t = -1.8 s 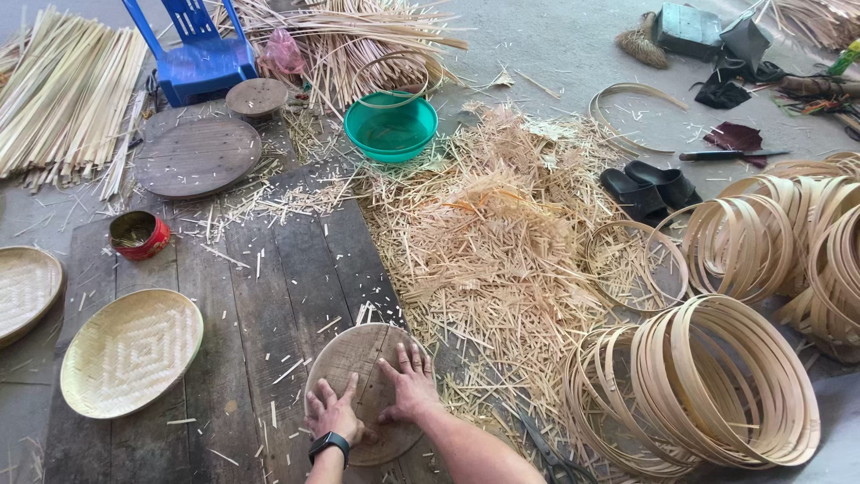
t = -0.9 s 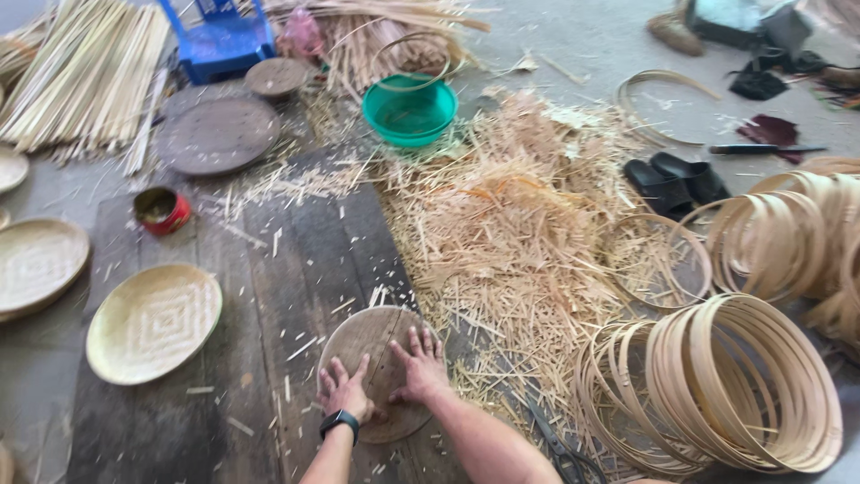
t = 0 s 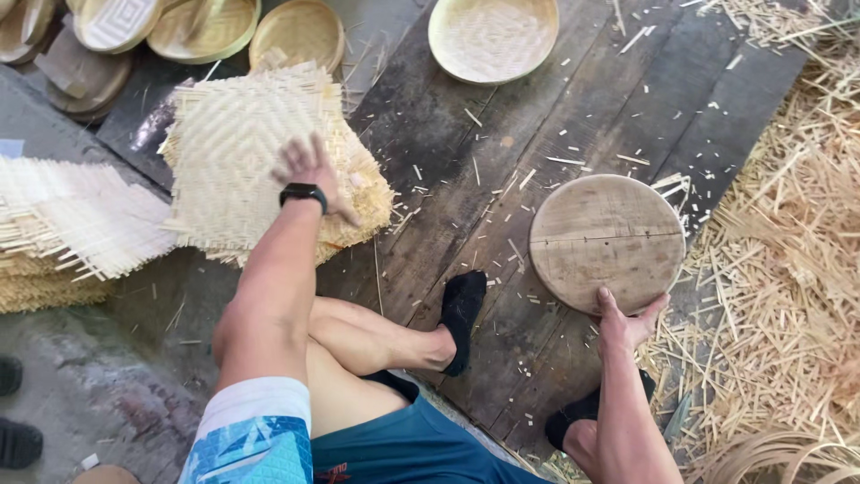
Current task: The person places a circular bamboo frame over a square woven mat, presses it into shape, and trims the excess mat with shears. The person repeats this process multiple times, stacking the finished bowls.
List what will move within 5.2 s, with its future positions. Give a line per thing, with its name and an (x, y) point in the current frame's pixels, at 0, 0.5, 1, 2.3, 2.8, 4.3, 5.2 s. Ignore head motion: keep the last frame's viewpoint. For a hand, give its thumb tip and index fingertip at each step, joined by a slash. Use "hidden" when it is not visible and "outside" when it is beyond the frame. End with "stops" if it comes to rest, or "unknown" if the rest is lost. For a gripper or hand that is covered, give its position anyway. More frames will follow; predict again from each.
woven bamboo mat: (253, 159) (259, 159) (358, 87) (604, 269) (601, 241) (610, 257) (631, 277)
left hand: (357, 224)/(309, 137) (303, 233)/(288, 219) (420, 163)/(414, 141) (521, 250)/(508, 243) (596, 209)/(580, 150) (524, 248)/(512, 231) (547, 214)/(527, 180)
right hand: (598, 289)/(668, 290) (606, 302)/(653, 300) (680, 286)/(667, 279) (579, 305)/(603, 279) (577, 301)/(607, 270) (562, 309)/(588, 279) outside

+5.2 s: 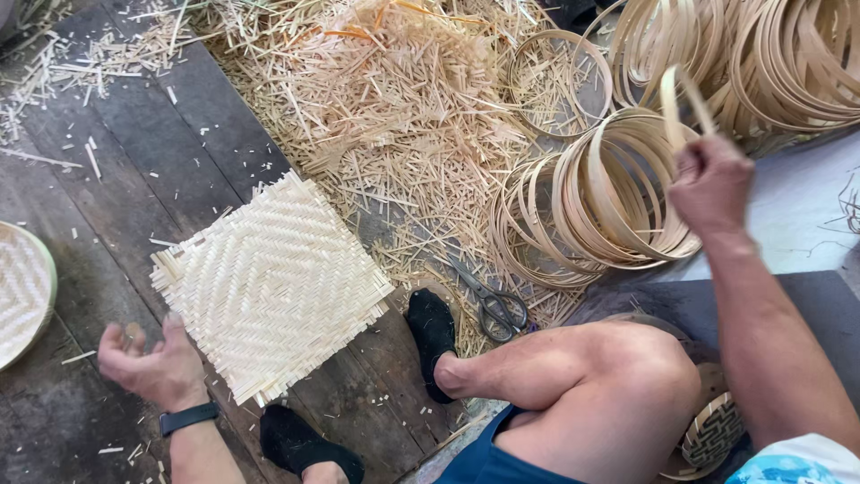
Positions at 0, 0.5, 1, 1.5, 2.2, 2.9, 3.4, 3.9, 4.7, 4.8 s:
circular bamboo hoop: (688, 134) (443, 117) (314, 206) (309, 245) (308, 261) (357, 323) (273, 270) (279, 277) stops
left hand: (179, 317)/(120, 326) (258, 190)/(304, 170) (190, 271)/(222, 276) (159, 313)/(186, 332) (158, 294)/(205, 284) (233, 306)/(254, 334) (145, 338)/(182, 338) (211, 330)/(196, 327) (220, 330)/(211, 331) (220, 330)/(212, 331)
right hand: (687, 153)/(683, 160) (573, 39)/(568, 69) (415, 111)/(403, 128) (387, 135)/(400, 165) (388, 178)/(360, 197) (260, 295)/(311, 257) (362, 187)/(351, 208) (347, 241)/(335, 214) (345, 239)/(347, 225) (345, 241)/(348, 227)

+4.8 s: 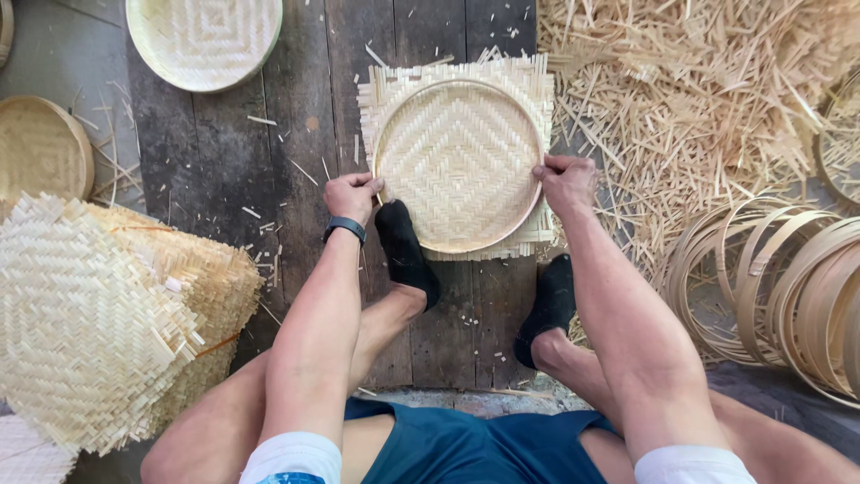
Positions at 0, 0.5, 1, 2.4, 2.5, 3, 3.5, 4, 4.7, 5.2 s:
woven bamboo mat: (457, 159) (457, 159) (457, 157) (458, 178) (458, 179) (459, 189) (455, 193) (447, 191) (451, 175) (470, 189)
circular bamboo hoop: (458, 167) (454, 159) (458, 153) (458, 169) (458, 169) (460, 182) (454, 187) (446, 190) (453, 174) (471, 189)
left hand: (378, 181)/(370, 177) (378, 173)/(367, 166) (445, 85)/(448, 83) (448, 99)/(433, 120) (449, 97)/(436, 118) (455, 102)/(430, 130) (380, 142)/(385, 175) (338, 158)/(358, 181) (358, 167)/(375, 168) (388, 152)/(402, 149)
right hand: (536, 170)/(546, 157) (534, 169)/(541, 155) (441, 258)/(435, 195) (505, 105)/(503, 135) (504, 103)/(501, 133) (499, 104)/(505, 124) (393, 123)/(420, 134) (567, 130)/(564, 119) (536, 147)/(520, 159) (543, 188)/(539, 182)

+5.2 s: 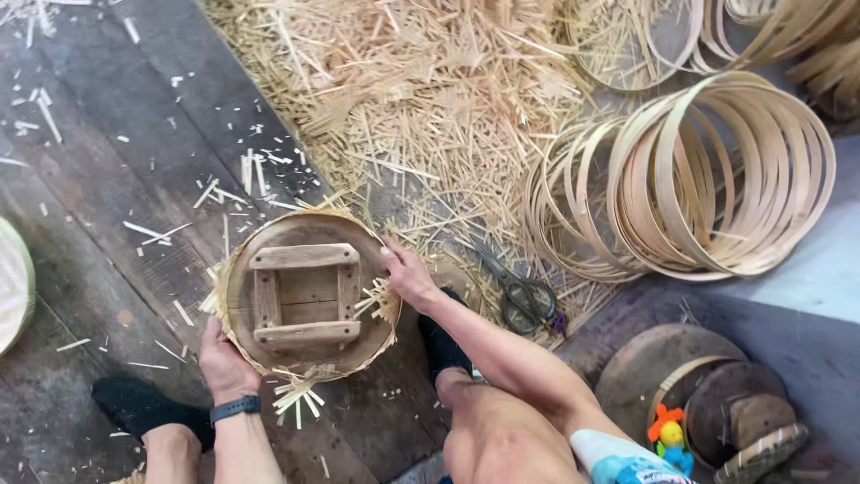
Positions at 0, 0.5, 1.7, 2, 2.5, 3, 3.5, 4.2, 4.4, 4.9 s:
round wooden mold: (308, 293) (322, 300) (294, 300) (265, 315) (265, 315) (318, 295) stops
woven bamboo mat: (308, 296) (321, 303) (288, 302) (256, 324) (256, 324) (313, 297) stops
circular bamboo hoop: (308, 296) (321, 303) (288, 302) (256, 324) (256, 324) (313, 297) stops
metal shears: (511, 282) (505, 291) (369, 222) (349, 228) (369, 226) (391, 224) (355, 227) (376, 215) (339, 213) (347, 218)
left hand: (208, 313)/(228, 291) (337, 247)/(268, 285) (366, 301)/(316, 245) (394, 340)/(412, 310) (385, 323)/(394, 297) (382, 289)/(323, 279) (383, 287)/(324, 267) (379, 325)/(336, 277) (379, 327)/(340, 276) (359, 351)/(346, 292)
right hand: (381, 244)/(382, 231) (529, 326)/(536, 300) (396, 221)/(406, 203) (384, 231)/(388, 200) (401, 218)/(405, 202) (415, 234)/(424, 206) (387, 234)/(394, 201) (400, 207)/(416, 197) (378, 208)/(382, 188) (388, 212)/(391, 190)

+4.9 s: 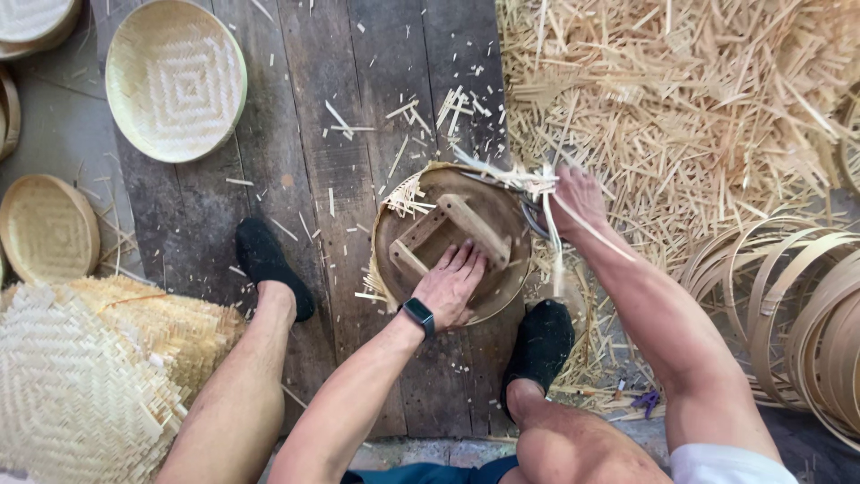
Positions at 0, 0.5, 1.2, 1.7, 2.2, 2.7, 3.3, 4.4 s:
round wooden mold: (450, 246) (445, 247) (443, 250) (438, 252) (435, 255) (433, 255) (437, 257) (440, 263)
woven bamboo mat: (450, 246) (445, 247) (443, 250) (438, 252) (435, 255) (433, 255) (437, 257) (440, 263)
circular bamboo hoop: (450, 246) (445, 247) (443, 250) (438, 252) (435, 255) (433, 255) (437, 257) (440, 263)
metal shears: (517, 188) (520, 188) (541, 208) (530, 201) (535, 200) (519, 198) (502, 195) (527, 204)
left hand: (461, 313)/(477, 256) (498, 259)/(445, 213) (488, 282)/(458, 220) (475, 293)/(461, 228) (460, 306)/(467, 241) (481, 258)/(424, 230) (490, 278)/(448, 227) (460, 315)/(464, 250)
right hand: (548, 200)/(563, 180) (546, 206)/(556, 184) (547, 222)/(563, 196) (564, 211)/(572, 195) (544, 217)/(568, 191) (539, 210)/(558, 193) (530, 208)/(540, 182) (537, 222)/(560, 194)

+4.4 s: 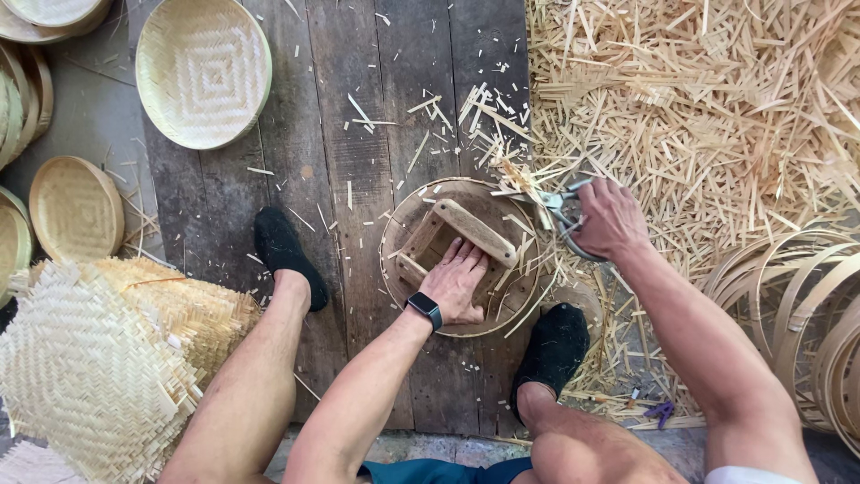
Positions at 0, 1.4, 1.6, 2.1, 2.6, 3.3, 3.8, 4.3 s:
round wooden mold: (460, 257) (466, 262) (467, 261) (469, 263) (472, 256) (473, 222) (474, 219) (573, 252)
woven bamboo mat: (460, 257) (466, 262) (467, 261) (469, 263) (472, 256) (473, 222) (460, 219) (484, 194)
circular bamboo hoop: (460, 257) (466, 262) (467, 261) (469, 263) (472, 256) (473, 222) (464, 219) (484, 194)
metal shears: (551, 202) (695, 162) stops
left hand: (476, 311)/(484, 245) (505, 189)/(502, 186) (508, 192)/(501, 185) (416, 208)/(412, 207) (398, 258)/(397, 259) (459, 301)/(452, 301) (448, 291)/(421, 281) (443, 258)/(433, 203)
right hand: (560, 220)/(585, 193) (537, 251)/(540, 252) (541, 251)/(545, 253) (537, 293)/(544, 281) (534, 297)/(542, 284) (540, 272)/(548, 271) (470, 264)/(490, 223) (655, 255)/(606, 210)

